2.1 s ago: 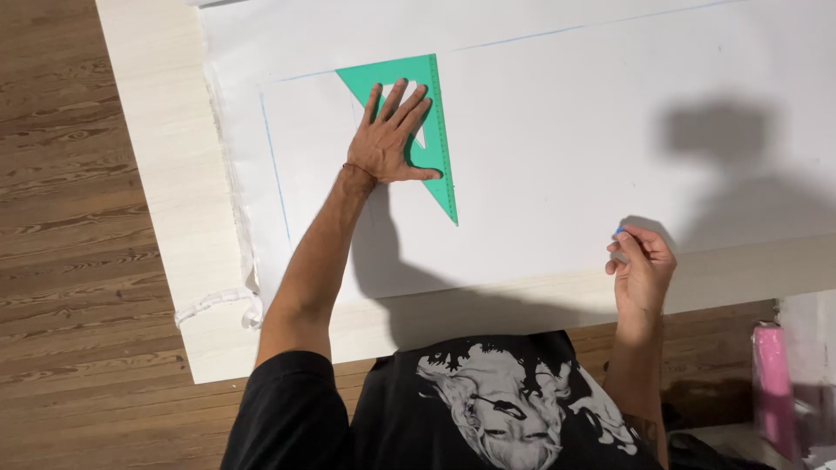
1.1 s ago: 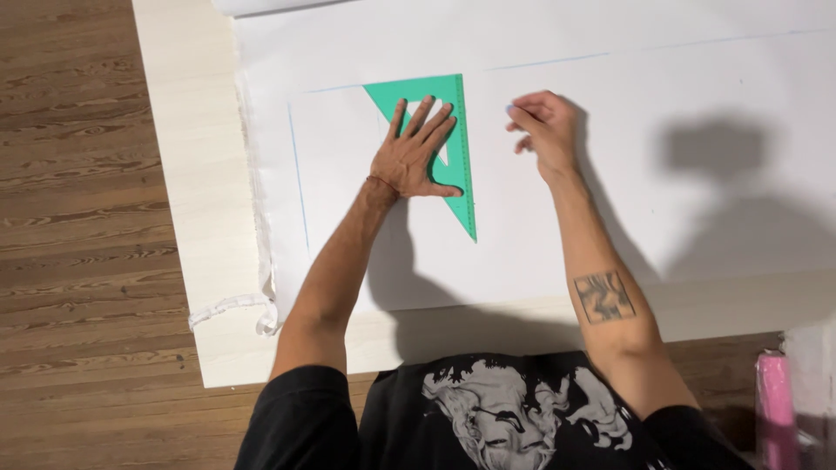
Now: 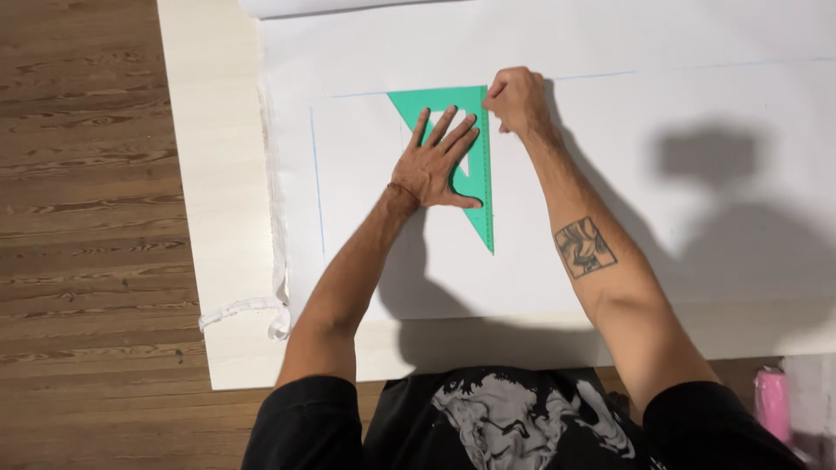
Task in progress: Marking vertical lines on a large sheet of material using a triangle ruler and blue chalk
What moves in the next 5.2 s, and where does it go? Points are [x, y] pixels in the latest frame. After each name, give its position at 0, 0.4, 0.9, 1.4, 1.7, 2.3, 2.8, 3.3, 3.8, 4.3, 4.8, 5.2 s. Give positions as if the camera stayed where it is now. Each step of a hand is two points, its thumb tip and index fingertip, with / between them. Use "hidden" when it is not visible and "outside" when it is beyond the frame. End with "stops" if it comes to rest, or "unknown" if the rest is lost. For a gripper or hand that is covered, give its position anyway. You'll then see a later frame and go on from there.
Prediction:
green triangle ruler: [456, 144] [454, 139] [453, 141] [454, 199] [514, 168] [544, 140] [550, 138] stops
small blue chalk: [487, 103] [494, 247] [566, 221] [610, 257] [660, 264] [754, 250] [737, 263] [725, 257] [721, 251] [720, 243] [653, 152] [584, 76]
left hand: [482, 209]/[475, 128] [485, 208]/[477, 125] [483, 208]/[475, 127] [486, 261]/[478, 182] [540, 230]/[540, 148] [572, 202]/[566, 121] [573, 204]/[570, 118] [571, 202]/[568, 116] [574, 198]/[570, 117] [573, 201]/[568, 117] stops
right hand: [487, 101]/[488, 106] [492, 246]/[494, 243] [567, 223]/[571, 216] [610, 260]/[618, 252] [659, 265]/[667, 258] [758, 255]/[763, 248] [736, 265]/[744, 261] [723, 261]/[730, 257] [718, 255]/[724, 247] [718, 246]/[724, 239] [656, 155]/[660, 148] [584, 76]/[583, 75]

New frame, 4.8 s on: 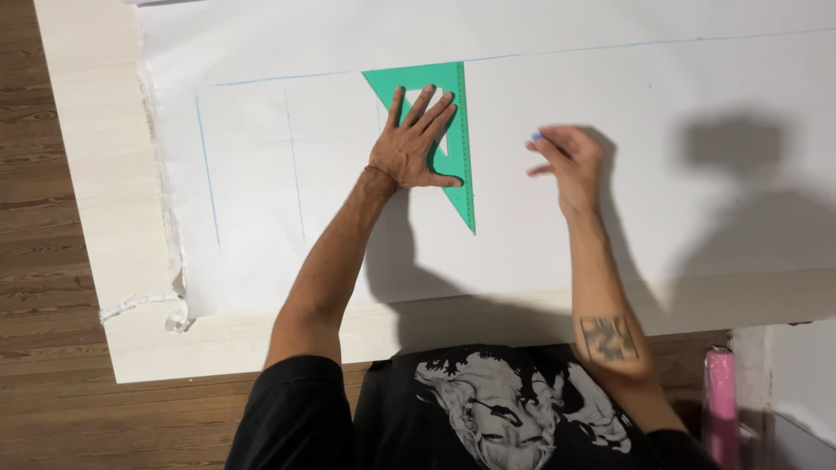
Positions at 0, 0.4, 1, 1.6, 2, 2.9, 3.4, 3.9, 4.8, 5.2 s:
green triangle ruler: [434, 123] [436, 123] [434, 123] [434, 121] [437, 118] [501, 120] [527, 114] stops
small blue chalk: [536, 137] [471, 61] [463, 63] [471, 152] [487, 234] [665, 255] [714, 235] [700, 241] [611, 105] [572, 50]
left hand: [462, 189]/[454, 103] [466, 190]/[457, 104] [465, 190]/[455, 104] [467, 187]/[458, 104] [472, 184]/[460, 101] [527, 182]/[524, 101] [552, 178]/[547, 95] [558, 178]/[553, 94] stops
right hand: [537, 140]/[543, 133] [471, 60]/[471, 59] [468, 62]/[464, 65] [468, 148]/[476, 146] [486, 233]/[487, 225] [663, 256]/[669, 254] [712, 239]/[719, 235] [698, 244]/[705, 240] [610, 107]/[615, 103] [571, 53]/[574, 47]

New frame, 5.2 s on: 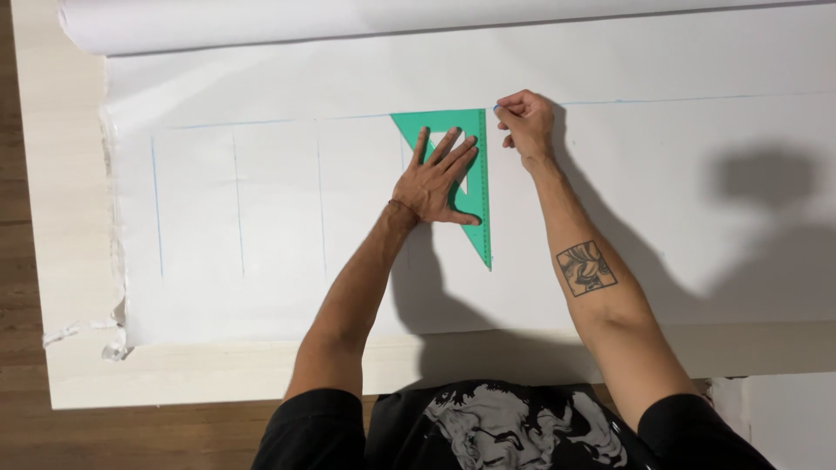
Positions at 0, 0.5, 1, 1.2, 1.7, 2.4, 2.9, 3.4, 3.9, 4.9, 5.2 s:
green triangle ruler: [456, 164] [455, 164] [454, 164] [452, 163] [454, 161] [455, 166] [453, 241] [532, 183] [543, 162] stops
small blue chalk: [496, 107] [489, 109] [484, 135] [487, 219] [491, 243] [560, 115] [686, 301] [738, 278] [784, 261] [726, 242] [702, 206]
left hand: [483, 226]/[478, 149] [480, 229]/[477, 146] [483, 226]/[477, 149] [481, 225]/[476, 147] [483, 223]/[477, 145] [476, 231]/[475, 150] [478, 304]/[473, 225] [556, 243]/[555, 166] [569, 223]/[565, 145] stops
right hand: [496, 109]/[498, 104] [489, 107]/[487, 109] [485, 132]/[489, 131] [485, 214]/[496, 217] [490, 237]/[495, 236] [558, 112]/[567, 108] [690, 300]/[699, 298] [739, 283]/[748, 277] [783, 265]/[796, 259] [729, 245]/[735, 241] [706, 208]/[710, 201]

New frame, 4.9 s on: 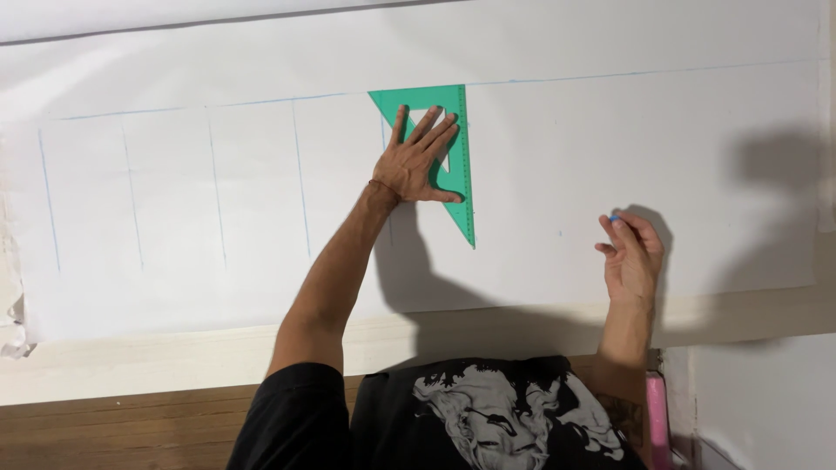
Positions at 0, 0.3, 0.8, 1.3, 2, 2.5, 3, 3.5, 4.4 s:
green triangle ruler: [436, 142] [436, 141] [436, 141] [439, 142] [438, 140] [439, 138] [441, 149] [509, 130] [528, 134]
small blue chalk: [614, 218] [588, 183] [558, 150] [477, 86] [473, 138] [481, 255] [589, 275] [665, 269] [686, 254]
left hand: [465, 202]/[458, 125] [467, 202]/[460, 125] [467, 202]/[460, 125] [465, 206]/[460, 125] [468, 201]/[461, 124] [470, 200]/[463, 121] [473, 209]/[464, 132] [532, 190]/[529, 114] [554, 198]/[552, 118]
right hand: [617, 221]/[622, 217] [591, 185]/[595, 178] [560, 150]/[563, 145] [480, 83]/[479, 87] [472, 135]/[477, 133] [479, 252]/[481, 246] [588, 276]/[594, 274] [663, 269]/[669, 270] [686, 255]/[691, 252]

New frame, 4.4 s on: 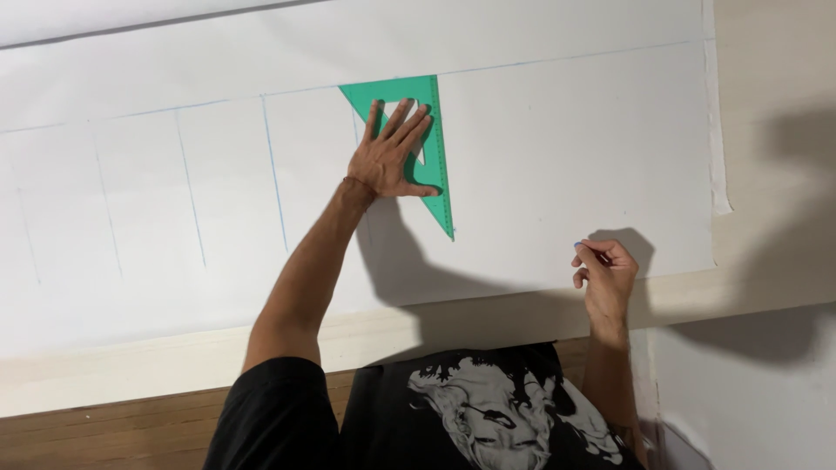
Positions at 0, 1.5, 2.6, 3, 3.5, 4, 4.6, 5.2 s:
green triangle ruler: [410, 133] [415, 136] [412, 132] [412, 135] [413, 140] [484, 139] [501, 131] [504, 124]
small blue chalk: [579, 245] [445, 78] [460, 228] [446, 93] [566, 149] [680, 257] [717, 202] [702, 210]
left hand: [443, 196]/[434, 116] [445, 200]/[436, 119] [447, 195]/[435, 115] [445, 196]/[435, 118] [446, 204]/[434, 123] [508, 201]/[505, 120] [533, 193]/[522, 112] [536, 188]/[526, 107]
right hand: [579, 247]/[583, 244] [445, 76]/[443, 81] [457, 226]/[464, 225] [443, 88]/[451, 92] [568, 143]/[577, 141] [680, 258]/[687, 255] [717, 206]/[727, 200] [705, 212]/[711, 206]

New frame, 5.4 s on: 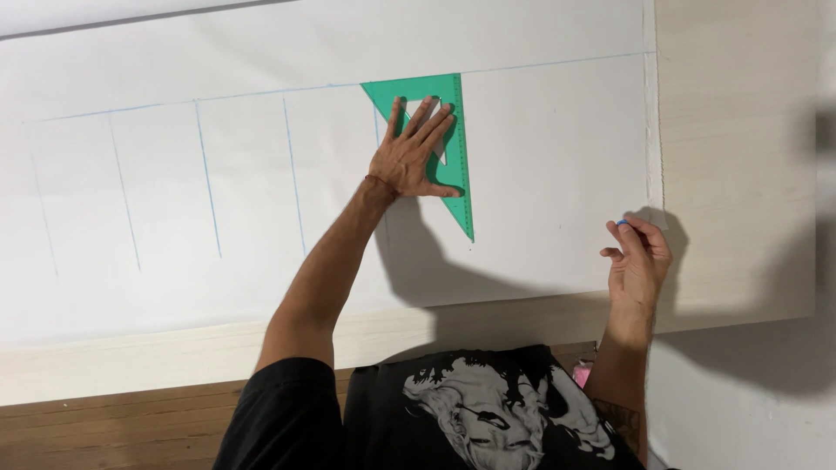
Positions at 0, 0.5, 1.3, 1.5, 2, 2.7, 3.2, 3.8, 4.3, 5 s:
green triangle ruler: [431, 133] [433, 133] [436, 134] [436, 134] [435, 132] [446, 131] [512, 130] [521, 123] stops
small blue chalk: [622, 223] [616, 212] [471, 76] [468, 73] [473, 173] [572, 246] [657, 233] [667, 224] [673, 231] [661, 216]
left hand: [464, 198]/[456, 115] [465, 198]/[456, 117] [464, 199]/[456, 114] [465, 200]/[457, 114] [467, 197]/[458, 115] [479, 195]/[471, 114] [542, 194]/[536, 114] [551, 189]/[545, 106] stops
right hand: [623, 225]/[629, 219] [616, 216]/[624, 210] [472, 78]/[471, 80] [469, 71]/[468, 76] [473, 165]/[484, 171] [569, 248]/[575, 244] [656, 236]/[660, 233] [666, 228]/[671, 225] [673, 234]/[675, 232] [660, 217]/[665, 214]

